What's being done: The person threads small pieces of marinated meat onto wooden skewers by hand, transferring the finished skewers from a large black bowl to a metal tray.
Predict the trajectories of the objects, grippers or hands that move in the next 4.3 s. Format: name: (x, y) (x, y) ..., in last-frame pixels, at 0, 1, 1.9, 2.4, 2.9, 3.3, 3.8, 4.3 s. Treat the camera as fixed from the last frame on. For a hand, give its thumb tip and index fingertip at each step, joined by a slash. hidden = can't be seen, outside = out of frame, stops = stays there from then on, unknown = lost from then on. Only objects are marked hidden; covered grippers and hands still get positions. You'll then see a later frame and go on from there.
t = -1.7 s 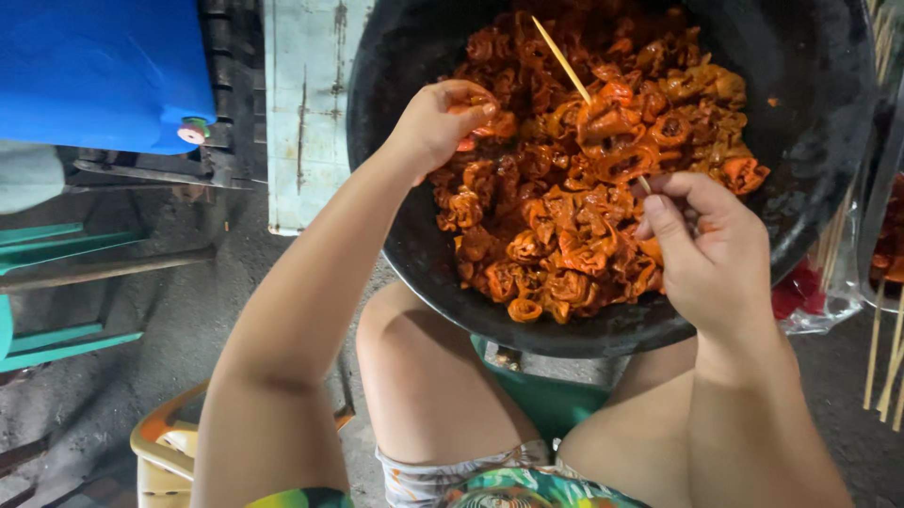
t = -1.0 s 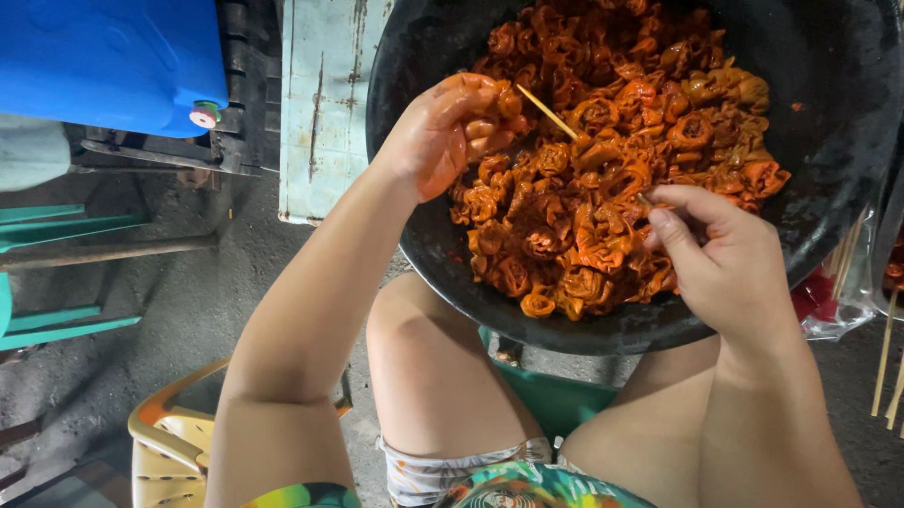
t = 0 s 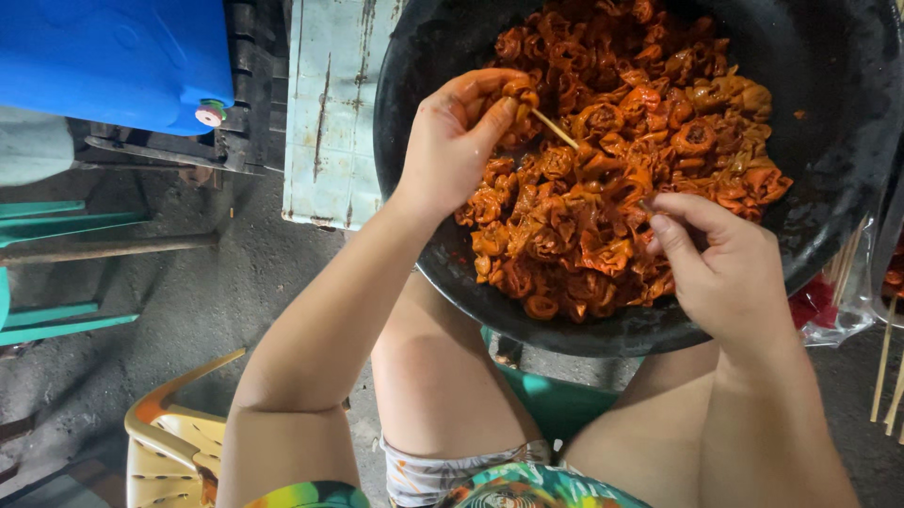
wooden skewer: (588, 155) (590, 151) (585, 158) (579, 139) (571, 138) (578, 135) (621, 107) (646, 89)
marinated meat piece: (518, 102) (527, 95) (530, 107) (559, 112) (561, 112) (564, 112) (608, 77) (636, 62)
left hand: (514, 101)/(521, 76) (501, 118)/(504, 102) (514, 104)/(517, 76) (522, 127)/(484, 67) (588, 143)/(582, 103) (625, 176)/(604, 128) (540, 119)/(531, 64) (501, 131)/(507, 133)
right hand: (661, 221)/(657, 201) (649, 221)/(644, 202) (646, 220)/(643, 200) (640, 217)/(633, 198) (632, 219)/(625, 200) (636, 213)/(635, 205) (665, 205)/(666, 196) (691, 195)/(691, 188)

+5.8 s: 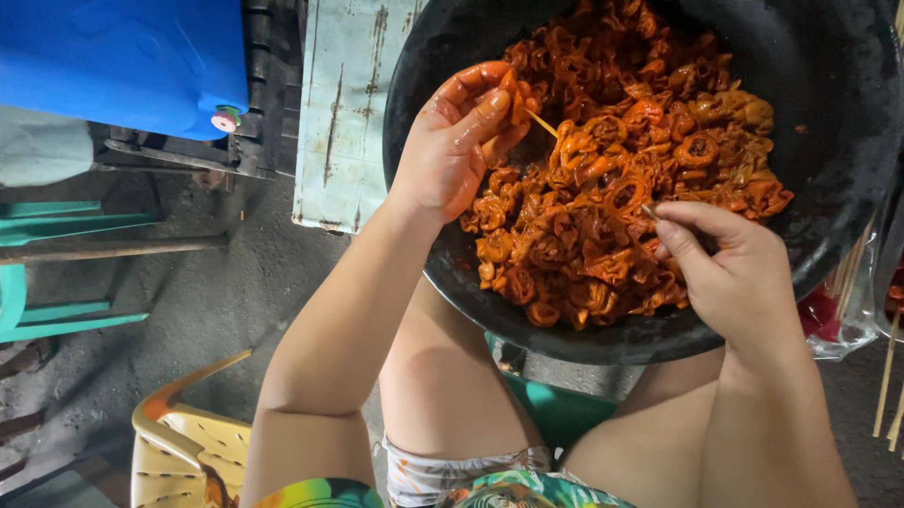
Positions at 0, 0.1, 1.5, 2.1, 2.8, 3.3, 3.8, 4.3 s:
wooden skewer: (586, 159) (583, 162) (574, 155) (587, 148) (580, 154) (619, 126) (603, 146) outside
marinated meat piece: (572, 145) (570, 148) hidden hidden hidden (600, 83) hidden hidden
marinated meat piece: (514, 97) (515, 101) (528, 96) (546, 84) (533, 95) (580, 48) (564, 74) hidden
left hand: (497, 97)/(502, 71) (500, 100)/(502, 75) (559, 131)/(570, 121) (607, 170)/(607, 149) (588, 145)/(597, 130) (515, 208)/(511, 165) (502, 226)/(485, 207) (488, 219)/(473, 208)
right hand: (663, 228)/(657, 210) (662, 229)/(656, 212) (639, 233)/(637, 214) (644, 230)/(644, 223) (639, 230)/(638, 224) (663, 213)/(646, 216) (649, 247)/(644, 241) outside

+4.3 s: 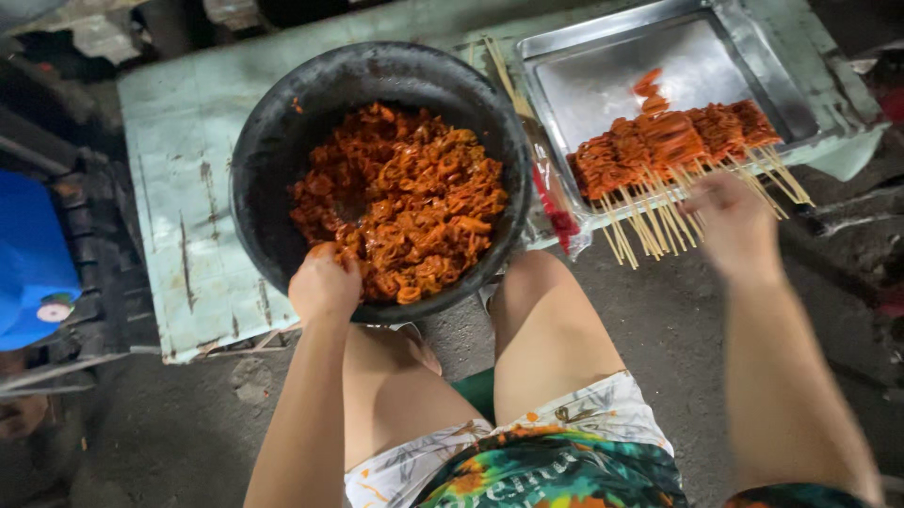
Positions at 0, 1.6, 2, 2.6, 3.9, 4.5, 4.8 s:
wooden skewer: hidden (548, 99) (549, 110) (552, 137) (389, 208) (389, 172) (392, 174)
marinated meat piece: hidden hidden hidden hidden (335, 193) (399, 174) (401, 176)
left hand: (349, 254)/(336, 254) (361, 259)/(351, 248) (370, 260)/(362, 258) (354, 219)/(355, 219) (341, 200)/(340, 190) (341, 249)/(354, 240) (334, 230)/(342, 224)
right hand: (693, 186)/(689, 184) (537, 57)/(540, 55) unknown

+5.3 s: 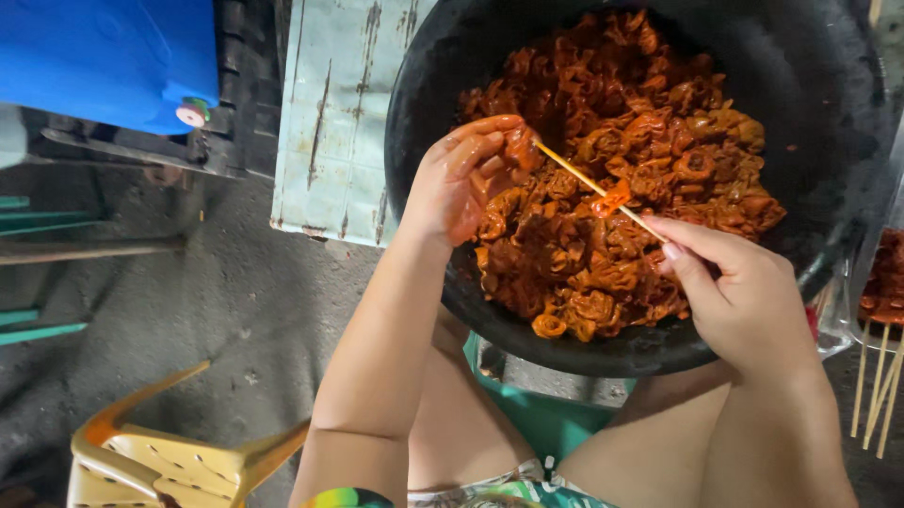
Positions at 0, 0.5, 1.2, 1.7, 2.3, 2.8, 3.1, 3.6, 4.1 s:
wooden skewer: (605, 195) (601, 191) (595, 191) (592, 200) (585, 194) (598, 188) (598, 192) stops
marinated meat piece: (612, 200) (609, 198) (606, 200) (599, 204) (590, 196) (599, 189) (599, 194) (596, 204) (598, 202)
marinated meat piece: (521, 147) (519, 143) (500, 131) (508, 137) (525, 139) (546, 133) (541, 134) (527, 138) (535, 140)
left hand: (493, 134)/(513, 119) (510, 166)/(518, 114) (484, 131)/(486, 121) (501, 134)/(506, 126) (520, 154)/(521, 129) (520, 155)/(529, 134) (516, 146)/(514, 122) (496, 134)/(489, 119) (514, 152)/(516, 120)
right hand: (670, 247)/(656, 217) (661, 241)/(650, 213) (657, 244)/(646, 215) (651, 247)/(638, 220) (633, 246)/(625, 215) (638, 243)/(628, 213) (636, 246)/(628, 216) (638, 251)/(627, 223) (643, 247)/(633, 218)

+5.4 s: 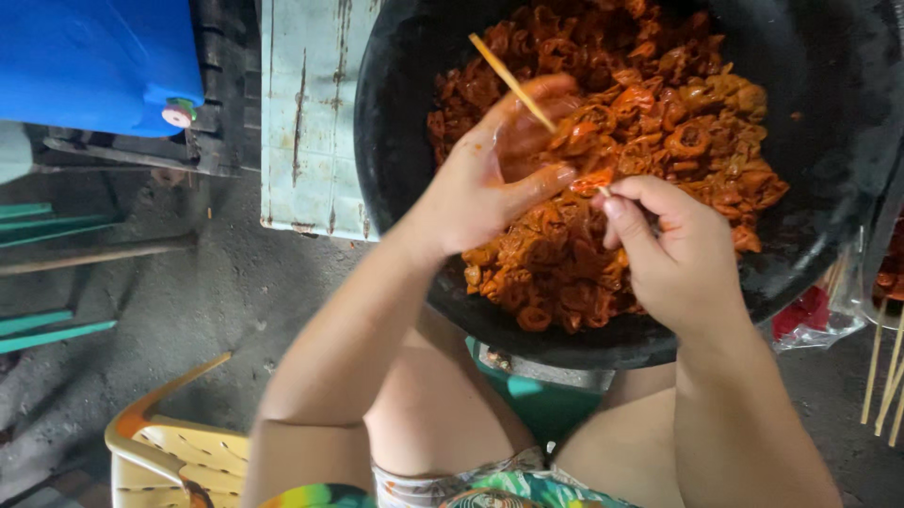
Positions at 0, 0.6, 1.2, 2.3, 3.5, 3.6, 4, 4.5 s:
wooden skewer: (552, 128) (623, 106) (566, 171) (562, 172) (561, 163) (563, 161) (554, 145) (552, 136)
marinated meat piece: (592, 182) (663, 165) (616, 198) hidden hidden hidden (601, 192) hidden
marinated meat piece: (579, 141) (645, 126) (588, 182) (583, 182) (582, 175) (584, 174) (580, 166) (582, 150)
marinated meat piece: hidden (479, 88) (484, 101) (487, 109) (510, 95) (523, 109) (539, 124) (532, 115)
left hand: (544, 174)/(554, 115) (486, 107)/(486, 94) (460, 99)/(476, 72) (467, 102)/(474, 84) (484, 93)/(495, 86) (499, 105)/(512, 98) (529, 113)/(539, 103) (589, 171)/(591, 142)
right hand: (614, 206)/(603, 201) (680, 200)/(669, 192) (638, 228)/(634, 209) (632, 227)/(623, 209) (622, 223)/(618, 205) (622, 222)/(617, 204) (615, 219)/(607, 208) (614, 219)/(612, 222)

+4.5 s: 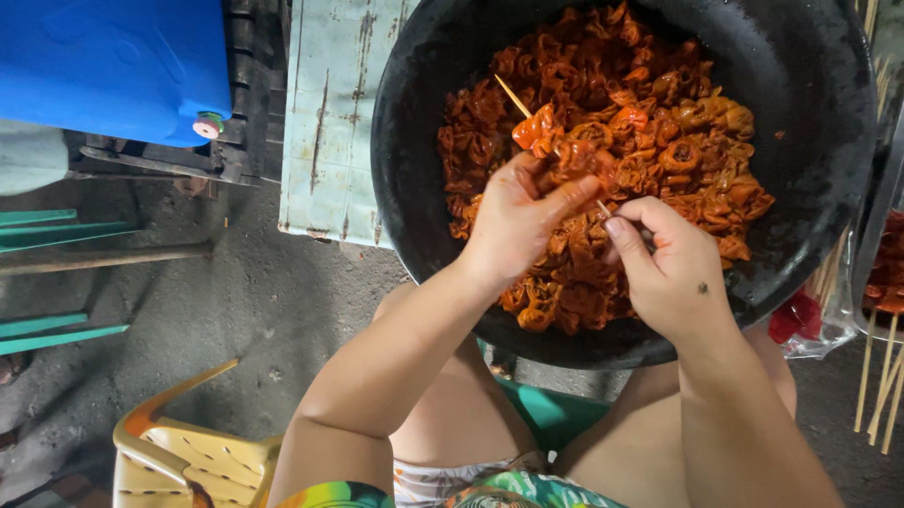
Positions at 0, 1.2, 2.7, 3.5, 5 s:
wooden skewer: (557, 150) (610, 113) (616, 122) (590, 165) (632, 134)
marinated meat piece: (583, 162) (626, 135) (632, 139) (598, 169) (642, 140)
marinated meat piece: (538, 131) (596, 91) (598, 103) (562, 146) (609, 112)
left hand: (589, 181)/(591, 155) (480, 146)/(486, 146) (505, 136)/(510, 112) (501, 129)/(515, 110) (523, 124)/(540, 110)
right hand: (613, 226)/(612, 229) (659, 210)/(647, 206) (676, 206)/(667, 202) (658, 222)/(651, 209) (695, 205)/(688, 192)

